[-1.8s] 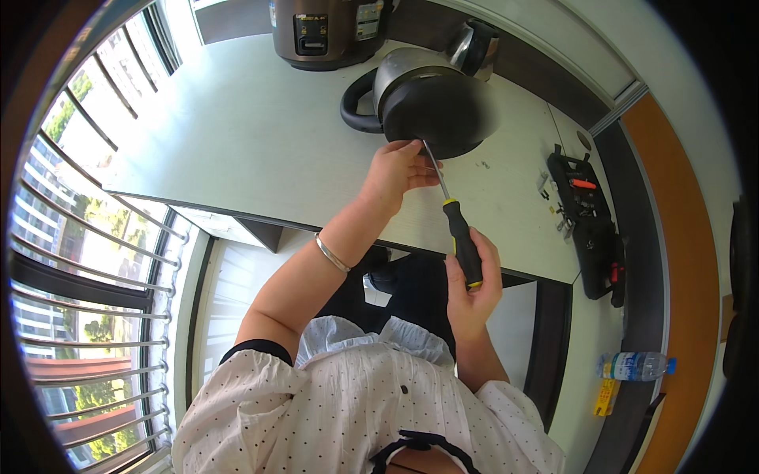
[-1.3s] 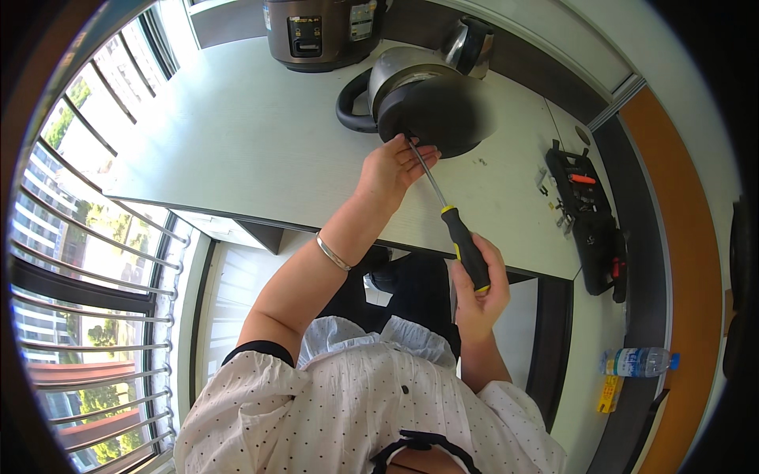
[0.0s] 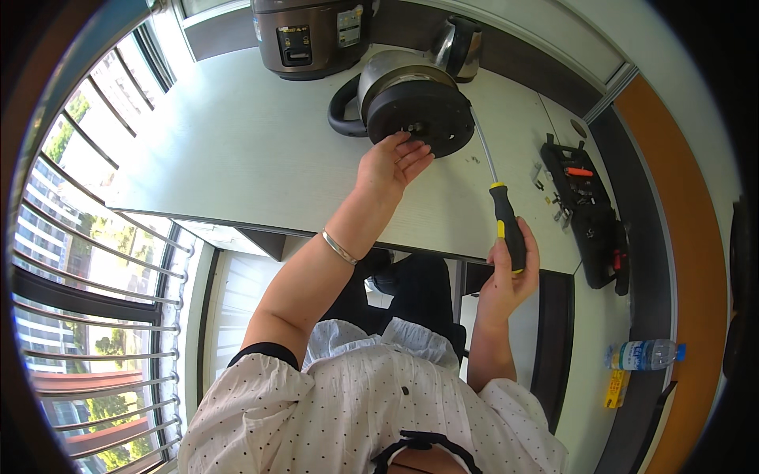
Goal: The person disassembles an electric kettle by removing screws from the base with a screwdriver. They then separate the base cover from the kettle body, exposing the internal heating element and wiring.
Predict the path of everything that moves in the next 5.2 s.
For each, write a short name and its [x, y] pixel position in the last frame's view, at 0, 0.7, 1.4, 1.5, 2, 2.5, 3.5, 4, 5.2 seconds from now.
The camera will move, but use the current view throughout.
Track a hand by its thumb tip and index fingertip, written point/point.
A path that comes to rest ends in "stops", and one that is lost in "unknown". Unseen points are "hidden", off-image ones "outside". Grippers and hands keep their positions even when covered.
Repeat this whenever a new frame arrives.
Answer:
black and yellow screwdriver: [502, 201] [518, 196] [528, 198] [526, 197] [519, 178] stops
steel kettle body with black handle: [397, 79] [401, 80] [401, 80] [401, 80] [401, 80] [405, 79] [404, 95] stops
round black kettle base cover: [420, 120] [421, 120] [421, 120] [421, 120] [421, 120] [420, 121] [393, 168] [382, 182] [376, 183]
left hand: [399, 133]/[407, 138] [462, 189]/[453, 199] [473, 176]/[464, 172] [474, 183]/[464, 180] [417, 157]/[414, 132] [390, 134]/[372, 83] [348, 191]/[351, 149] [351, 129]/[345, 129] [498, 333]/[559, 309]
right hand: [498, 243]/[518, 221] [517, 233]/[531, 214] [522, 218]/[535, 208] [519, 215]/[535, 203] [519, 202]/[527, 184] [454, 137]/[468, 118] [427, 209]/[426, 173] [420, 227]/[412, 196] [429, 175]/[429, 169]

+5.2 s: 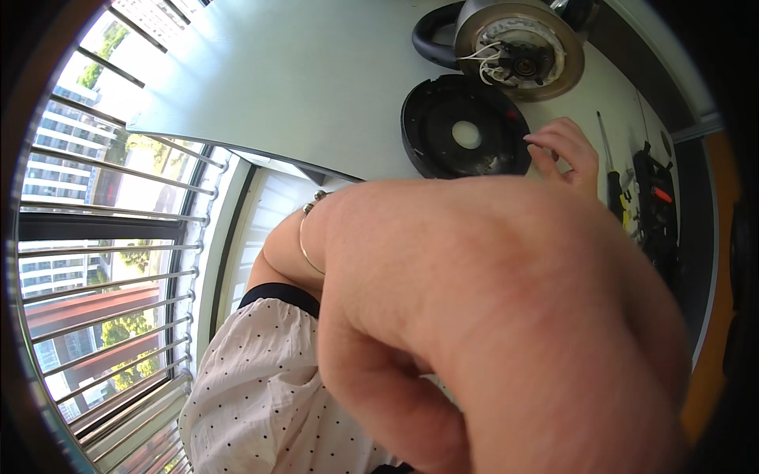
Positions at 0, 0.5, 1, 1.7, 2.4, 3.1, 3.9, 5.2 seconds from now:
steel kettle body with black handle: [514, 45] [514, 45] [514, 45] [514, 45] [512, 42] [513, 51] [527, 50] [531, 54]
right hand: [528, 147]/[530, 140] [538, 144]/[537, 134] [542, 140]/[544, 133] [568, 112]/[578, 103] [564, 70]/[561, 64] [561, 82]/[564, 72] [577, 93]/[566, 85] [573, 92]/[571, 76]

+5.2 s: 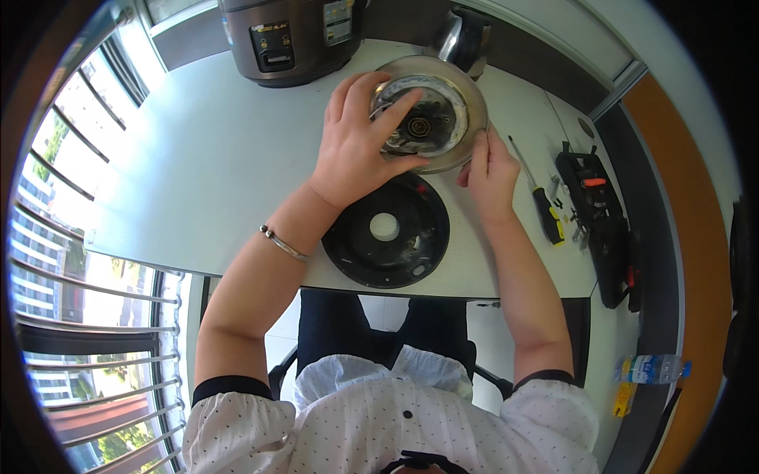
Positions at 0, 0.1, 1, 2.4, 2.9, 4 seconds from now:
steel kettle body with black handle: [429, 114] [431, 113] [427, 116] [420, 116] [413, 118] [423, 115]
left hand: [415, 154]/[421, 94] [412, 153]/[417, 95] [403, 142]/[405, 102] [393, 116]/[388, 81] [384, 105]/[363, 71] [369, 97]/[367, 87]
right hand: [478, 134]/[474, 117] [476, 135]/[474, 118] [469, 137]/[469, 120] [490, 129]/[480, 125] [494, 129]/[481, 125] [487, 131]/[480, 123]

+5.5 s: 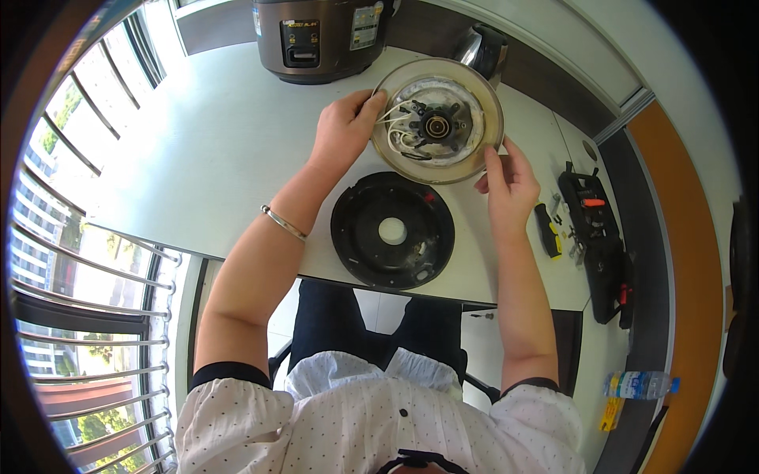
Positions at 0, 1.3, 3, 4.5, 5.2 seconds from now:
steel kettle body with black handle: [436, 120] [446, 131] hidden [443, 129] [443, 129]
left hand: [381, 95]/[379, 101] [391, 106]/[387, 101] unknown
right hand: [487, 150]/[497, 136] [474, 148]/[479, 144] stops

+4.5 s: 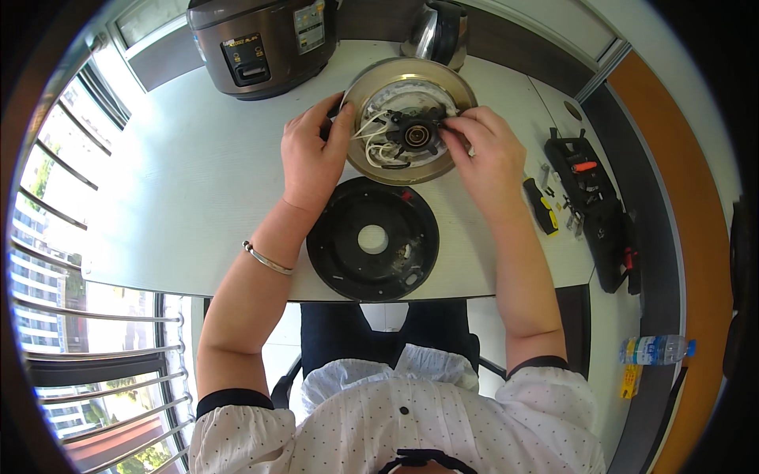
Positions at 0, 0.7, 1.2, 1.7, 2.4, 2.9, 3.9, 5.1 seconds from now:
steel kettle body with black handle: [409, 121] [410, 121] [411, 120] [408, 120] [404, 120] [400, 120] [378, 116] [375, 114]
left hand: [348, 112]/[342, 101] [348, 112]/[341, 99] [347, 112]/[341, 100] [346, 113]/[340, 100] [342, 112]/[338, 101] [338, 110]/[333, 100] [314, 98]/[308, 91] [346, 303]/[357, 296]
right hand: [446, 134]/[451, 127] [444, 133]/[447, 127] [442, 133]/[447, 128] [446, 135]/[445, 128] [445, 132]/[450, 124] [454, 127]/[462, 112] [436, 123]/[439, 102] [421, 119]/[432, 95]

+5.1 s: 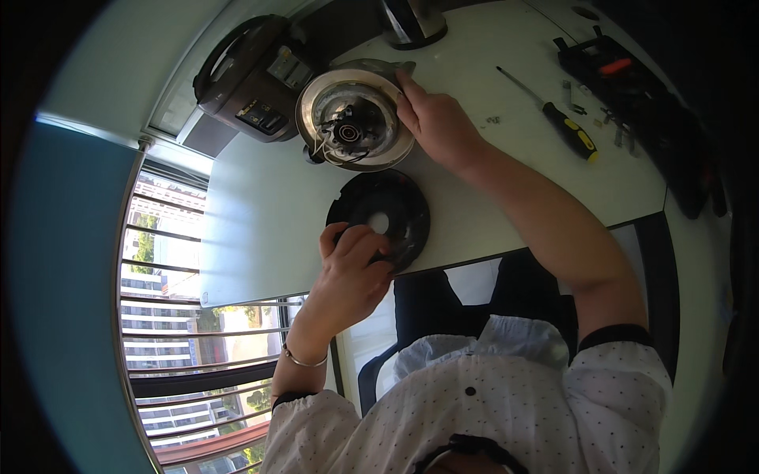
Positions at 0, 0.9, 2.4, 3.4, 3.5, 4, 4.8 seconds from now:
steel kettle body with black handle: [356, 116] [366, 102] [352, 131] stops
round black kettle base cover: [379, 222] [376, 232] [320, 239] stops
left hand: [385, 279]/[388, 271] [404, 209]/[394, 182] [363, 159]/[350, 150] [370, 151]/[366, 152] [369, 151]/[366, 151] stops
right hand: [395, 101]/[397, 73] [412, 91]/[418, 67] [404, 130]/[396, 93] [402, 137]/[396, 99] stops

